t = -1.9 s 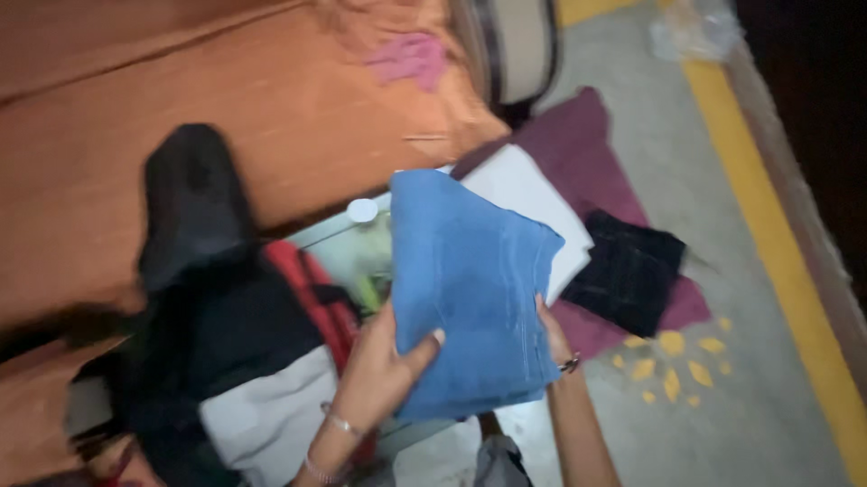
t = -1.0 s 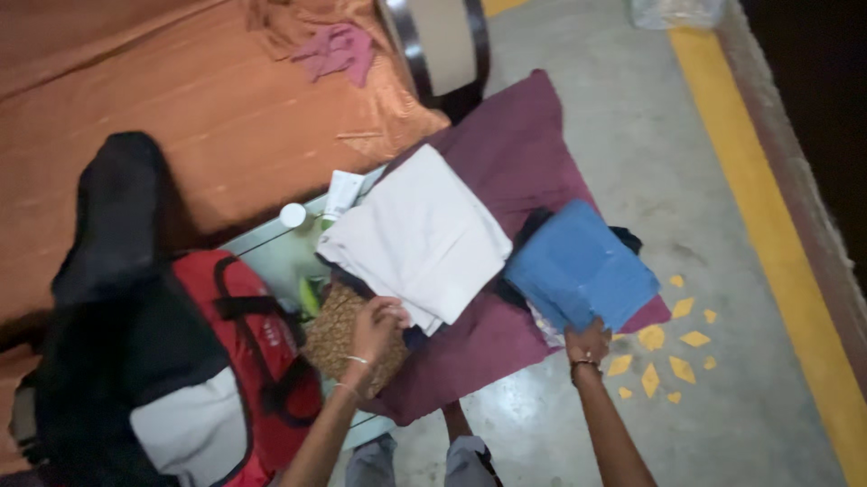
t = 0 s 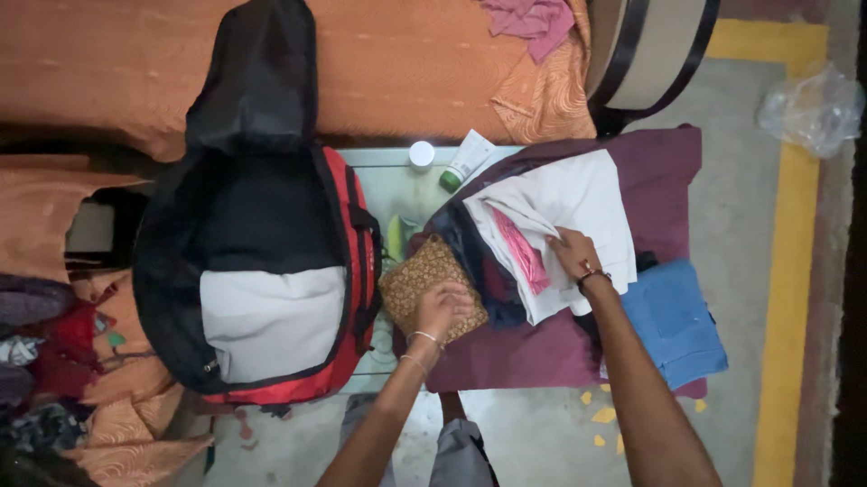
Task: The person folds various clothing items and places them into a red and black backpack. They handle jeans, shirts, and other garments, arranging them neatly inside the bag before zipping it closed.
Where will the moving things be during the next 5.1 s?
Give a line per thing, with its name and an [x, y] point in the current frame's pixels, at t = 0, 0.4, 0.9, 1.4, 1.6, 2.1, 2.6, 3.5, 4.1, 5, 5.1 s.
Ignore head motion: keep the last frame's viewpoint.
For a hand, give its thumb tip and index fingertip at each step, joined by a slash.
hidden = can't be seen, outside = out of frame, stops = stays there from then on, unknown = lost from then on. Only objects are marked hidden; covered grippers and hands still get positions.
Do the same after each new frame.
large white folded garment: [562, 227] [553, 230] [556, 234] [563, 228] [572, 235] [607, 215] [706, 184] [612, 188] stops
dark denim jeans with maroon garment: [474, 264] [474, 264] [474, 264] [474, 264] [474, 264] [474, 264] [474, 264] [474, 264] [562, 268] [775, 200] [764, 188]
left hand: [455, 295]/[462, 289] [452, 300]/[458, 296] [403, 308]/[411, 300] [404, 304]/[413, 295] [420, 299]/[428, 288] [548, 252]/[562, 247] [642, 191]/[679, 197] [588, 186]/[582, 177] [576, 235]/[577, 200] [766, 167]/[784, 120] [736, 145]/[746, 104]
right hand: [548, 240]/[548, 234] [506, 271]/[533, 236] [513, 270]/[539, 239] [536, 269]/[544, 237] [548, 267]/[551, 242] [619, 252]/[611, 233] [726, 227]/[726, 200] [621, 223]/[627, 203] [586, 245]/[589, 210] [791, 217]/[798, 205] [806, 204]/[809, 195]

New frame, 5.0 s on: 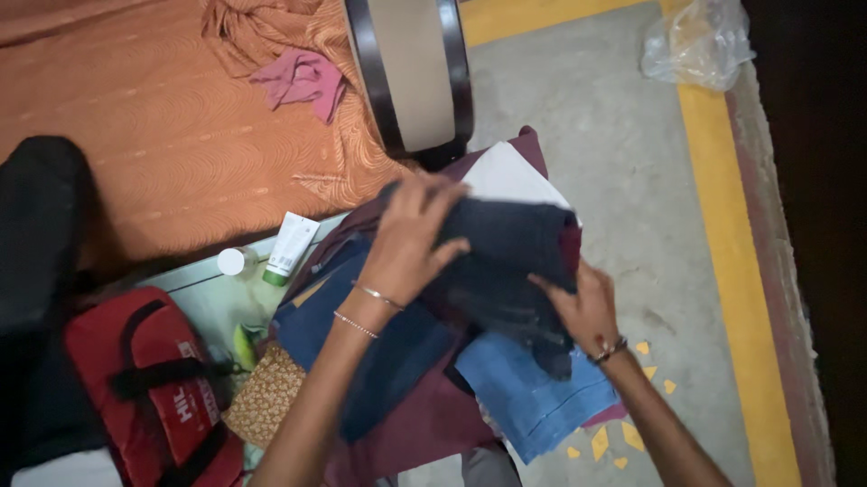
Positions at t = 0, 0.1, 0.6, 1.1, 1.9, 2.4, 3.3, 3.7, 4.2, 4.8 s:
dark denim jeans with maroon garment: [501, 271] [507, 246] [511, 219] stops
navy jeans with tan label: [379, 345] [379, 345] [362, 333] [343, 333] [349, 329] [336, 317] [187, 469] outside [116, 384] [112, 376]
left hand: [457, 250]/[450, 195] [424, 229]/[410, 185] [297, 322]/[287, 307] [324, 318]/[303, 285] [316, 319]/[288, 286] [323, 339]/[299, 281] outside outside [28, 369]/[30, 373] [40, 368]/[51, 366]
right hand: [535, 277]/[547, 256] [551, 255]/[561, 237] [547, 242]/[558, 247] [383, 320]/[394, 265] [371, 282]/[387, 240] [377, 328]/[377, 301] [296, 361]/[295, 369] [40, 483]/[78, 433] [175, 341]/[222, 316] [167, 327]/[172, 294]

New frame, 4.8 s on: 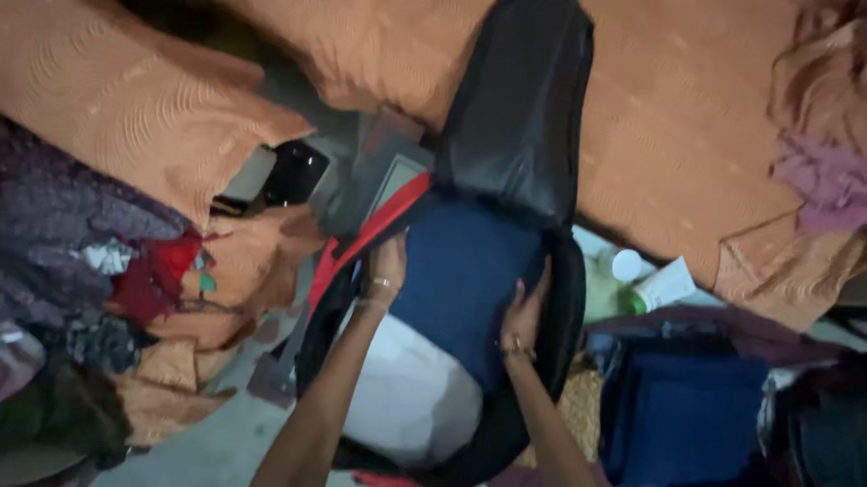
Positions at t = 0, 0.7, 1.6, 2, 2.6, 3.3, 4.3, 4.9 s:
navy jeans with tan label: [461, 284] [456, 289] [434, 257] stops
dark blue folded trousers: [688, 422] [688, 422] [670, 424] [651, 409] [714, 482] [535, 404] [421, 332] [396, 355]
left hand: [404, 222]/[399, 220] [448, 255]/[452, 217] [663, 410]/[670, 386] [655, 389]/[676, 341] outside [431, 383]/[385, 308] [349, 332]/[345, 306] [345, 384]/[346, 375]
right hand: [520, 277]/[550, 255] [480, 268]/[509, 235] [673, 466]/[693, 452] [671, 465]/[678, 451] [718, 470]/[693, 452] [595, 435]/[596, 357] [445, 392]/[484, 348] [437, 411]/[447, 400]

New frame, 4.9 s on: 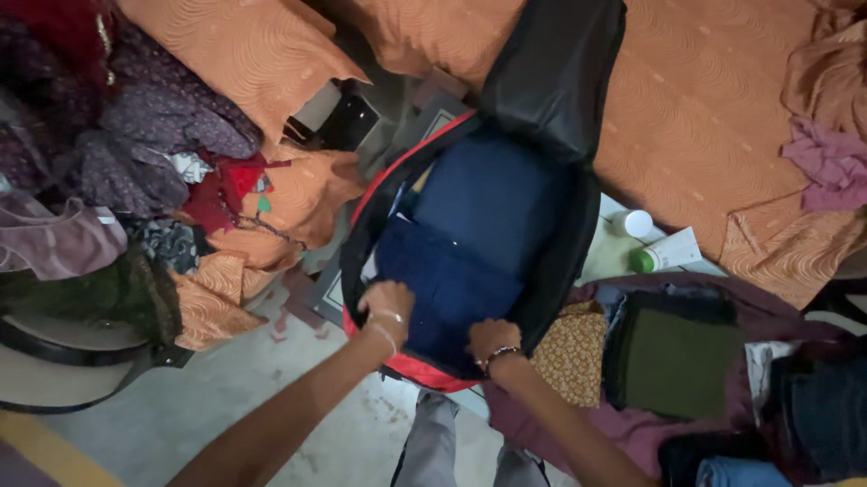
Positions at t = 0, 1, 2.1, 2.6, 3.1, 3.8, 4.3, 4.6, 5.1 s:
dark blue folded trousers: [440, 291] [432, 308] [410, 287] stops
olive green and black folded clothes: [680, 363] [680, 363] [680, 363] [677, 355] [656, 372] [741, 420] [695, 436] [531, 352] [484, 203]
left hand: [393, 309]/[393, 304] [429, 287]/[420, 278] [670, 328]/[677, 316] [666, 329]/[676, 284] [658, 370]/[684, 361] [723, 430]/[752, 393] [682, 406]/[671, 333] [483, 320]/[471, 263] [445, 187]/[431, 140]
right hand: [467, 352]/[476, 346] [463, 316]/[466, 305] [684, 362]/[652, 351] [707, 365]/[668, 347] [698, 370]/[652, 349] [693, 417]/[673, 392] [745, 447]/[699, 401] [589, 375]/[581, 345] [528, 231]/[553, 213]

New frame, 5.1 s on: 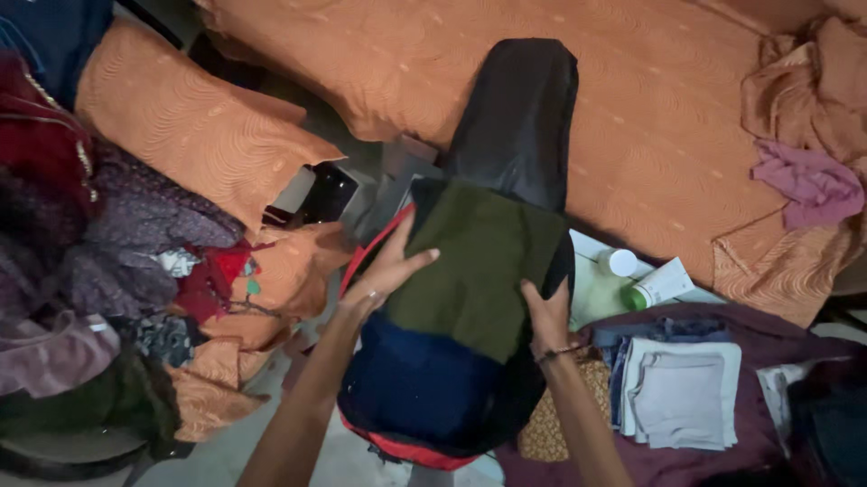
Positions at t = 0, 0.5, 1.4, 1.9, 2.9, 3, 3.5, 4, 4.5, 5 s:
olive green and black folded clothes: [474, 268] [469, 270] [462, 270] [463, 262] [444, 258] stops
small pale grey cloth: [681, 399] [681, 399] [681, 399] [681, 399] [681, 399] [681, 399] [681, 399] [681, 399] [681, 399] [659, 368]
red and black backpack: [447, 327] [447, 327] [447, 327] [447, 327] [447, 327] [426, 331] [421, 313] [396, 301] stops
left hand: [433, 256]/[413, 211] [445, 243]/[424, 223] [453, 239]/[448, 202] [447, 267]/[441, 227] [492, 352]/[498, 326] [506, 352]/[519, 325] [488, 335]/[493, 319] [500, 307]/[502, 302] [611, 378]/[614, 373] [668, 381]/[637, 358]
right hand: [522, 285]/[544, 261] [516, 271]/[545, 258] [479, 249]/[508, 221] [469, 284]/[492, 252] [524, 364]/[535, 321] [525, 361]/[535, 316] [549, 367]/[554, 319] [606, 388]/[613, 366] [672, 425]/[670, 418] [656, 383]/[666, 374]

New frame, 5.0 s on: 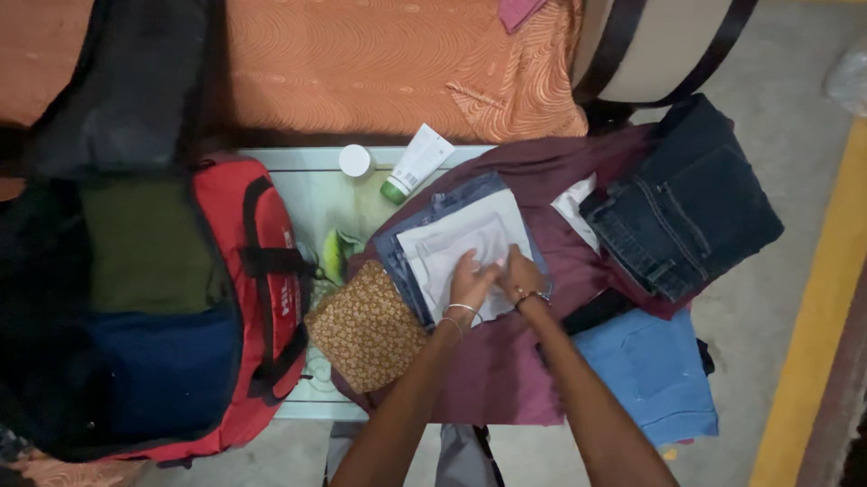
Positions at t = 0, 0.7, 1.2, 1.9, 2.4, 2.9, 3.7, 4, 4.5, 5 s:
small pale grey cloth: [465, 260] [450, 287] [429, 333] [234, 300] [323, 256] [249, 286] hidden hidden hidden hidden
red and black backpack: [152, 308] [152, 308] [152, 308] [194, 312] [174, 311] [137, 313] stops
left hand: [499, 264]/[475, 252] [433, 291]/[428, 284] [417, 319]/[415, 298] [257, 329]/[242, 321] [329, 277]/[315, 253] [247, 333]/[254, 329] [432, 259]/[435, 252] [433, 270]/[425, 258] [432, 280]/[392, 264] [443, 281]/[400, 261]
right hand: [495, 271]/[505, 256] [465, 280]/[474, 262] [438, 321]/[431, 305] [294, 328]/[296, 262] [294, 317]/[265, 256] [368, 291]/[367, 272] [521, 274]/[542, 251] [512, 255]/[533, 238] [503, 256]/[538, 236] [506, 255]/[541, 238]

